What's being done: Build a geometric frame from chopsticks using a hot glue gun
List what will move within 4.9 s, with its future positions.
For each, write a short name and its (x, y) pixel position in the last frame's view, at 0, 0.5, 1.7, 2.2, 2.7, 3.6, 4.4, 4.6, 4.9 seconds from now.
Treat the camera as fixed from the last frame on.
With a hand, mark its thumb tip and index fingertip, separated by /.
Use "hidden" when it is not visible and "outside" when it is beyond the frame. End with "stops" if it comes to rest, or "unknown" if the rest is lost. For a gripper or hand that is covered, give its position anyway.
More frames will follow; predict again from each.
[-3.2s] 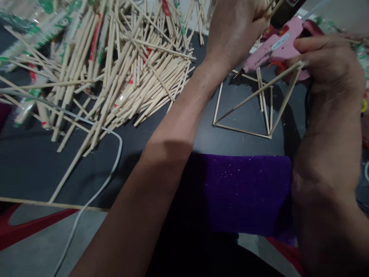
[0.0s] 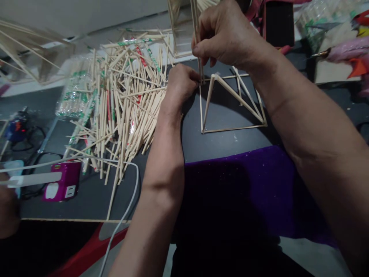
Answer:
wooden chopstick: (200, 38) (204, 39) (198, 46) (200, 47) (197, 39) (202, 29) (199, 19) (201, 22) (201, 22)
wooden chopstick: (197, 38) (201, 39) (196, 45) (197, 47) (194, 38) (198, 29) (206, 117) stops
right hand: (200, 56)/(193, 55) (205, 78)/(197, 77) (202, 84)/(196, 80) (201, 84)/(194, 81) (202, 82)/(195, 77) (204, 78)/(202, 76) (204, 64)/(202, 56) (213, 51)/(209, 39) (237, 6)/outside

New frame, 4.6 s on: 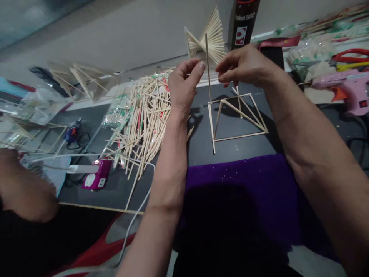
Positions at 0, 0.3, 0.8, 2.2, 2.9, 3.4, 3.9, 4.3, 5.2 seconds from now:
wooden chopstick: (208, 68) (208, 68) (208, 68) (208, 68) (218, 94) (220, 93) hidden hidden hidden
wooden chopstick: (212, 129) (212, 129) (211, 124) (210, 97) (221, 91) (223, 90) hidden hidden hidden
left hand: (203, 61)/(203, 59) (200, 129)/(203, 131) (214, 145)/(218, 145) (209, 92)/(211, 96) (225, 86)/(223, 90) (228, 90)/(225, 93) (222, 92)/(222, 88) (219, 91)/(221, 89) (216, 91)/(219, 89)
right hand: (218, 80)/(215, 73) (233, 57)/(227, 52) (228, 67)/(221, 64) (225, 74)/(222, 68) (224, 105)/(224, 92) (219, 106)/(229, 89) (357, 76)/outside (332, 93)/(351, 94) (332, 99)/(345, 101)

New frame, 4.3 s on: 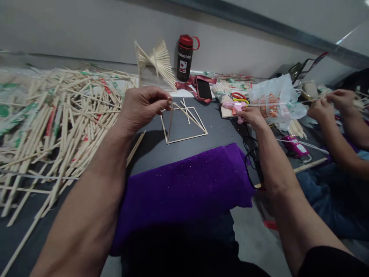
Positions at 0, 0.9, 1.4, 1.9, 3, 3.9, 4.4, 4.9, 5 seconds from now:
pink hot glue gun: (236, 108) (236, 110) (246, 87) (206, 76) (204, 79) (204, 77) (198, 79) (264, 49) (263, 54)
left hand: (170, 103)/(172, 102) (167, 103)/(170, 102) (168, 104)/(171, 104) (171, 105)/(175, 104) (169, 93)/(167, 95) stops
right hand: (234, 115)/(240, 116) (234, 117)/(239, 119) (240, 107)/(239, 95) (211, 89)/(208, 88) (202, 96)/(209, 97) (203, 98)/(215, 95) (197, 99)/(205, 93) (272, 47)/(250, 51) (265, 62)/(254, 69)

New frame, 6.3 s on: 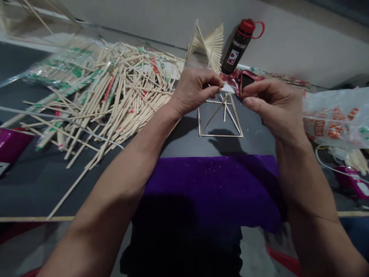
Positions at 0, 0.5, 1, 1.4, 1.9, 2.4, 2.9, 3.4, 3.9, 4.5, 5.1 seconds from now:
left hand: (220, 88)/(219, 90) (223, 95)/(223, 96) (220, 96)/(223, 98) (222, 95)/(223, 97) (221, 95)/(225, 96) (219, 94)/(225, 97) (219, 94)/(225, 96) (222, 95)/(224, 99) (218, 94)/(225, 97) (215, 96)/(220, 98) (209, 52)/(209, 48)
right hand: (240, 103)/(244, 95) (224, 96)/(230, 95) (223, 96)/(227, 90) (223, 96)/(227, 90) (224, 97)/(226, 89) (225, 93)/(226, 90) (223, 93)/(225, 92) (224, 94)/(227, 94) (223, 96)/(226, 92) (240, 85)/(238, 86) (247, 46)/(253, 56)

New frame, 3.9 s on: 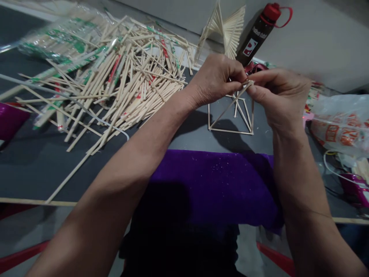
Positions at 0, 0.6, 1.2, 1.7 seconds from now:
wooden chopstick: hidden hidden (221, 65) (227, 53)
wooden chopstick: hidden hidden (220, 62) (227, 50)
left hand: (234, 86)/(241, 90) (231, 88)/(235, 90) (229, 37)/(228, 33) (239, 16)/(227, 15)
right hand: (244, 87)/(246, 83) (267, 75)/(259, 78) (279, 30)/(281, 44) (254, 86)/(252, 86)

